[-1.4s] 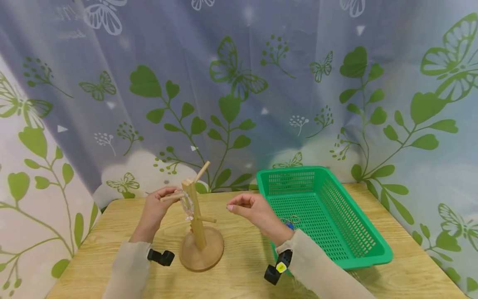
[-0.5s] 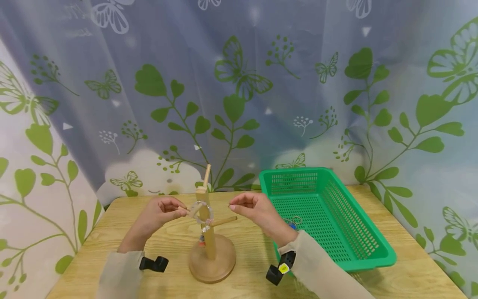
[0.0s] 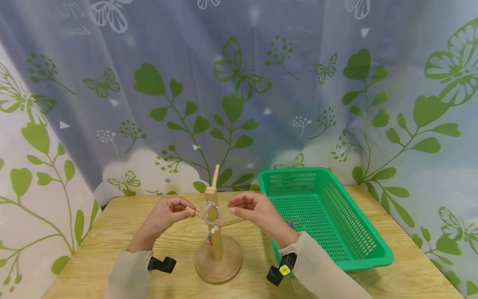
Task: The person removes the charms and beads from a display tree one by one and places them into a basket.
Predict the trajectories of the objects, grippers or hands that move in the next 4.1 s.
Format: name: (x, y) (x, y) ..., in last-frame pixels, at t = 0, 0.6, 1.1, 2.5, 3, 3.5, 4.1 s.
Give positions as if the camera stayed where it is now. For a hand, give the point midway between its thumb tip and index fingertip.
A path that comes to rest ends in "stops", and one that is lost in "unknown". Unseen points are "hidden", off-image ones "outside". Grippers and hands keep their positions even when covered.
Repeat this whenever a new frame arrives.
right hand: (230, 204) (221, 207) (219, 205) (218, 203) (219, 201) (221, 197) (225, 194)

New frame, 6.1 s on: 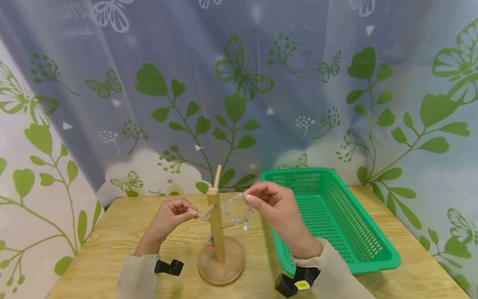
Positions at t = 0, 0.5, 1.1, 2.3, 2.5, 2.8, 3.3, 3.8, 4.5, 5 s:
pale pink bead bracelet: (239, 210) (252, 211) (272, 202) (289, 188) (290, 187) (289, 188) (291, 193) (291, 200) (284, 217) (284, 217)
right hand: (246, 195) (261, 194) (279, 189) (290, 176) (290, 176) (289, 177) (290, 182) (290, 189) (290, 193) (281, 187)

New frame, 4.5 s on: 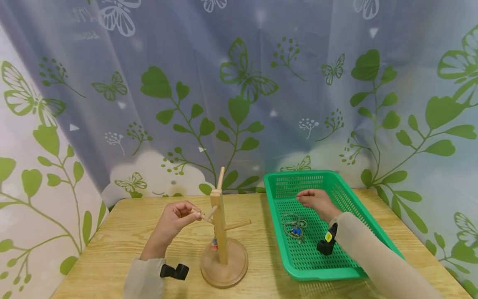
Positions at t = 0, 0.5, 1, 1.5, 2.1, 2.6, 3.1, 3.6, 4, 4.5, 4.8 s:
wooden display tree: (221, 238) (221, 237) (217, 231) (223, 229) (223, 229) (223, 229) (222, 228) (218, 227) (220, 216) stops
blue and pink charm keychain: (214, 244) (214, 244) (214, 244) (214, 244) (214, 244) (214, 244) (214, 244) (214, 244) (214, 244) (214, 244) (223, 229)
left hand: (203, 210) (202, 210) (197, 209) (204, 214) (197, 200) (200, 172) (213, 168) (205, 171) (202, 170) (206, 176) (205, 176)
right hand: (293, 195) (284, 189) (269, 196) (245, 217) (224, 242) (221, 249) (221, 248) (226, 246) (231, 240) (234, 229) (232, 228)

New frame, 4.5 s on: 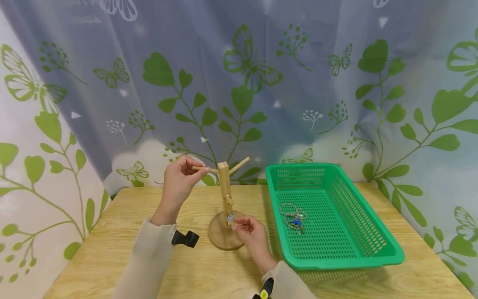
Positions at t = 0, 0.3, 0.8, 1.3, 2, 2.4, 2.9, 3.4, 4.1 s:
blue and pink charm keychain: (230, 218) (228, 219) (230, 219) (232, 217) (232, 215) (231, 213) (235, 210) (236, 210) (243, 203)
right hand: (236, 220) (233, 219) (230, 219) (231, 217) (232, 216) (230, 214) (233, 211) (234, 211) (242, 205)

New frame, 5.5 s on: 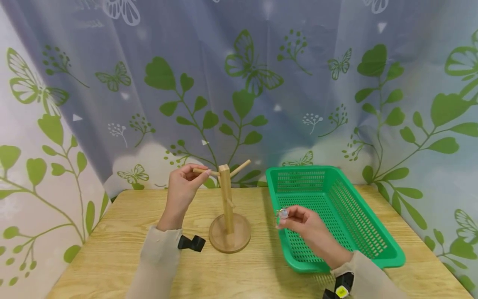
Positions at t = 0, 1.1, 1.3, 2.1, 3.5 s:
blue and pink charm keychain: (282, 214) (302, 191) (302, 188) (298, 185) (292, 212)
right hand: (279, 215) (297, 192) (298, 188) (294, 185) (294, 190)

